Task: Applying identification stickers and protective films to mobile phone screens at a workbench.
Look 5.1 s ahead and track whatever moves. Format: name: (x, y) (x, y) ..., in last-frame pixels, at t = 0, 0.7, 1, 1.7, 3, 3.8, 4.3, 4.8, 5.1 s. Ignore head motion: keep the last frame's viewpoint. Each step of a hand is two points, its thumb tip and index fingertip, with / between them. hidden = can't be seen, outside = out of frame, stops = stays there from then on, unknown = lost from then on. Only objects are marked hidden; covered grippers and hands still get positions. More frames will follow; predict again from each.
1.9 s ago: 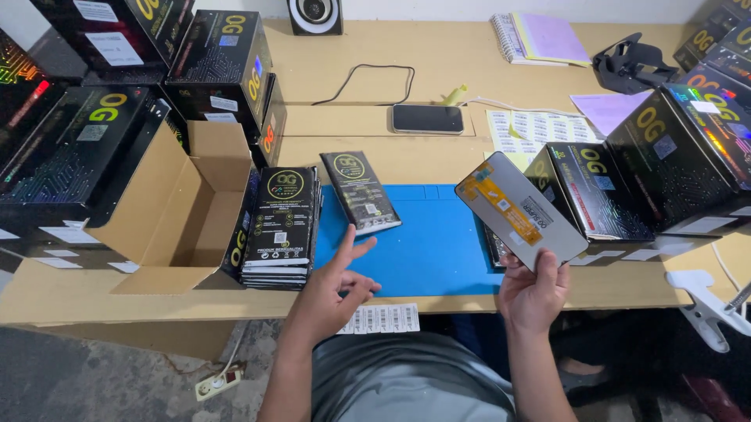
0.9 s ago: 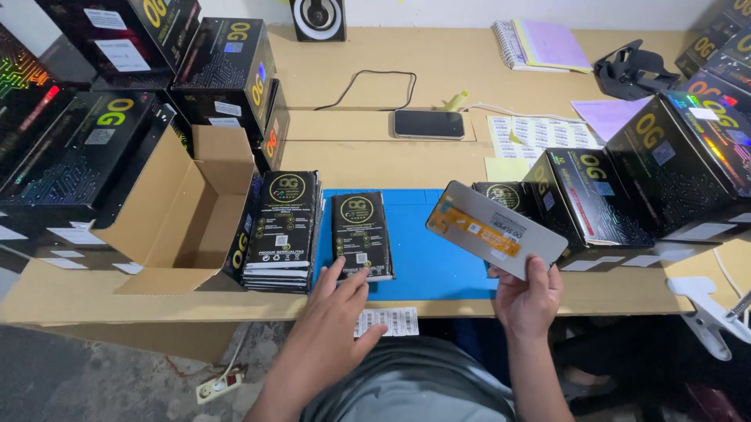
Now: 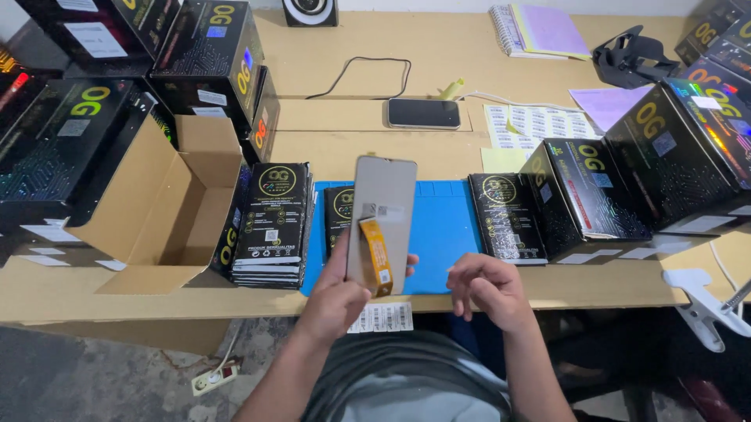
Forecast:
phone screen with orange flex cable: (383, 225) (375, 189) (376, 191) (343, 166) (394, 204) (399, 199) (409, 212) (392, 221) (389, 223)
left hand: (376, 296)/(371, 217) (385, 269)/(370, 177) (388, 277)/(375, 177) (356, 247)/(330, 151) (395, 273)/(382, 197) (394, 257)/(385, 190) (417, 269)/(394, 205) (396, 276)/(379, 206) (405, 277)/(378, 213)
right hand: (472, 280)/(450, 272) (421, 313)/(391, 271) (421, 306)/(397, 274) (421, 322)/(390, 294) (427, 295)/(424, 276) (415, 276)/(434, 228) (407, 283)/(434, 220) (406, 291)/(421, 227) (401, 301)/(422, 226)

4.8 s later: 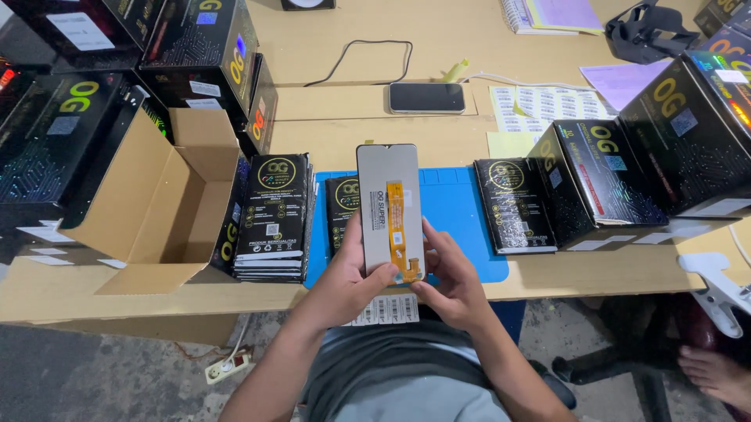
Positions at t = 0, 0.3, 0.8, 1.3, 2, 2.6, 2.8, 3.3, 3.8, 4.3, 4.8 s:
phone screen with orange flex cable: (391, 212) (388, 214) (387, 217) (374, 224) (413, 273) (444, 312) (444, 312) (424, 254) (460, 247) (455, 255) (430, 302)
left hand: (396, 269)/(377, 197) (405, 270)/(377, 204) (416, 279)/(375, 217) (395, 276)/(367, 219) (415, 322)/(411, 254) (428, 361)/(432, 278) (426, 361)/(435, 284) (417, 308)/(405, 233) (452, 312)/(474, 278) (463, 334)/(475, 325) (408, 291)/(410, 279)
right hand: (407, 283)/(422, 217) (402, 294)/(422, 216) (398, 296)/(426, 215) (415, 289)/(418, 240) (449, 280)/(444, 281) (496, 261)/(457, 245) (492, 259)/(450, 236) (448, 248)/(456, 200) (460, 241)/(450, 198) (451, 248)/(439, 200) (428, 289)/(409, 237)

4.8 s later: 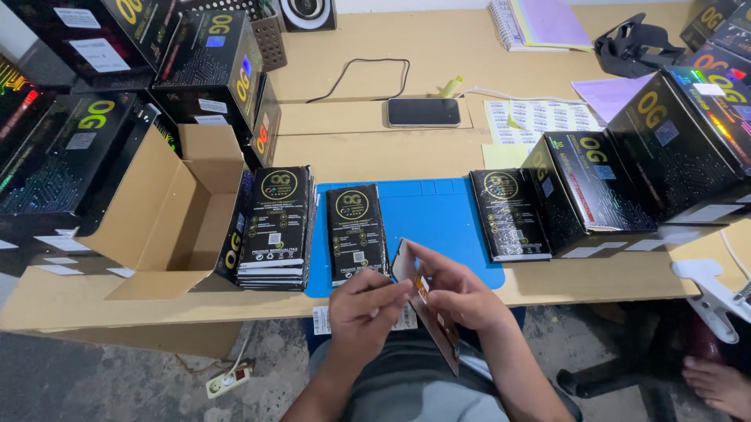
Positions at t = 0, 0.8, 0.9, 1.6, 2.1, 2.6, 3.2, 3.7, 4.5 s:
phone screen with orange flex cable: (427, 306) (443, 257) (441, 261) (418, 240) (408, 236) (407, 234) (412, 239) (420, 249) (416, 245)
clear printed protective film: hidden hidden hidden (418, 240) (408, 238) (352, 304) (432, 293) (424, 272) (421, 270)
left hand: (406, 294)/(408, 283) (418, 321)/(432, 311) (414, 320)/(420, 309) (365, 275)/(372, 262) (377, 287)/(383, 265) (380, 287)/(376, 273) (373, 292)/(381, 261) (370, 284)/(370, 239) (364, 286)/(357, 232)
right hand: (426, 294)/(408, 244) (449, 250)/(455, 216) (451, 253)/(454, 226) (488, 233)/(487, 225) (435, 224)/(432, 230) (343, 374)/(345, 367) (500, 272)/(496, 277) (496, 272)/(493, 277) (493, 267)/(487, 270)

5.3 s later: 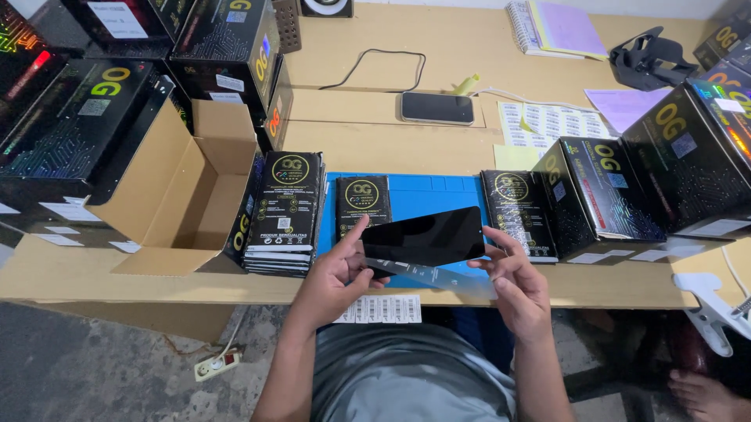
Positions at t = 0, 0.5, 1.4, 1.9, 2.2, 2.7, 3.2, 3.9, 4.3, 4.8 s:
phone screen with orange flex cable: (424, 240) (425, 242) (426, 245) (426, 246) (425, 246) (424, 246) (426, 255) (421, 262) (426, 268) (428, 274)
clear printed protective film: (429, 277) (432, 283) (432, 288) (432, 289) (431, 288) (430, 276) (426, 257) (421, 262) (426, 267) (428, 259)
left hand: (369, 279)/(367, 219) (367, 277)/(365, 221) (362, 278)/(361, 224) (360, 278)/(359, 223) (357, 278)/(358, 224) (366, 276)/(365, 220) (365, 280)/(372, 228) (361, 260)/(370, 231) (362, 259)/(373, 245) (368, 263)/(378, 247)
right hand: (498, 279)/(493, 283) (495, 285)/(491, 288) (499, 288)/(493, 290) (498, 290)/(494, 292) (497, 286)/(492, 288) (496, 282)/(492, 284) (499, 274)/(498, 251) (489, 278)/(485, 276) (494, 271)/(489, 272) (501, 262)/(495, 260)

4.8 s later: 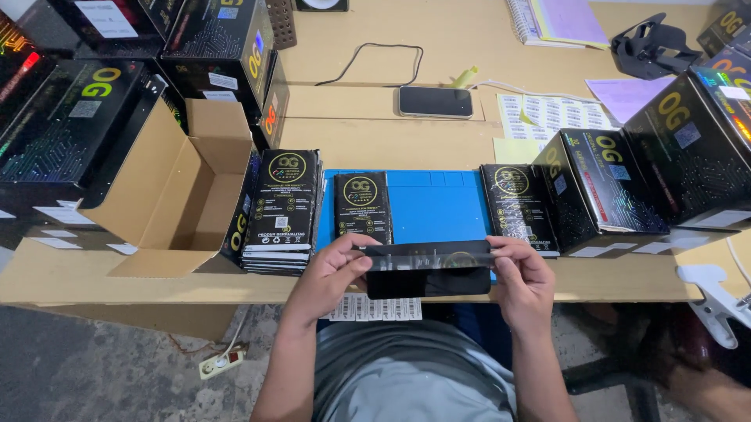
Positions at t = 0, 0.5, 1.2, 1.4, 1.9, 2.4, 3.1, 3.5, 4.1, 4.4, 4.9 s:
phone screen with orange flex cable: (427, 271) (432, 279) (417, 237) (412, 229) (408, 227) (402, 221) (386, 218) (393, 226) (391, 224) (384, 225) (405, 240)
clear printed protective film: (427, 256) (434, 259) (417, 237) (412, 229) (408, 227) (402, 221) (386, 218) (393, 226) (391, 224) (384, 225) (405, 240)
left hand: (366, 261)/(377, 244) (375, 274)/(383, 254) (362, 258)/(364, 240) (365, 260)/(362, 243) (367, 267)/(362, 247) (371, 265)/(364, 220) (384, 277)/(372, 235) (388, 285)/(380, 244) (382, 274)/(379, 245) (381, 272)/(374, 242) (388, 286)/(387, 262)
right hand: (502, 257)/(495, 256) (503, 230)/(500, 235) (514, 273)/(506, 275) (420, 306)/(406, 260) (453, 254)/(452, 201) (413, 268)/(414, 270) (390, 263)/(379, 238) (396, 251)/(386, 244) (408, 234)/(383, 241) (429, 228)/(382, 231) (421, 233)/(409, 218)

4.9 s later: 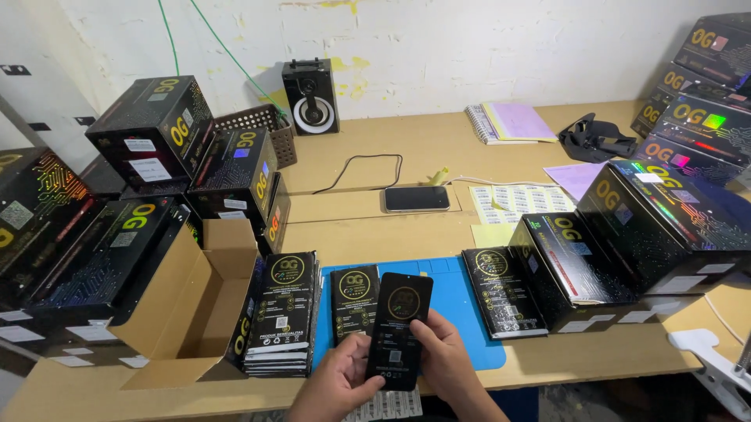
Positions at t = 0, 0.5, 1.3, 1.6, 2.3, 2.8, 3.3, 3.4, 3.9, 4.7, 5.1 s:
phone screen with orange flex cable: (399, 331) (403, 330) (404, 332) (395, 325) (384, 307) (346, 309) (343, 311) (343, 312) (364, 326) stops
clear printed protective film: (399, 331) (403, 330) (404, 332) (395, 325) (384, 307) hidden hidden hidden hidden hidden hidden
small white barcode sticker: hidden hidden hidden hidden hidden hidden (417, 395) (416, 396) (401, 325) (371, 299) (376, 301)
left hand: (385, 379)/(383, 354) (386, 376)/(387, 350) (385, 379)/(385, 354) (382, 374)/(378, 346) (368, 360)/(369, 311) (345, 347)/(357, 321) (354, 362)/(361, 326) (356, 363)/(361, 324) (361, 376)/(373, 345) (366, 366)/(377, 345) (358, 374)/(377, 346)
right hand: (413, 322)/(402, 308) (431, 312)/(402, 311) (429, 311)/(407, 313) (436, 309)/(412, 315) (383, 359)/(372, 340) (393, 376)/(375, 344) outside/(418, 406) outside/(417, 400) (404, 338)/(422, 335) (369, 305)/(391, 314) (369, 308)/(405, 298)

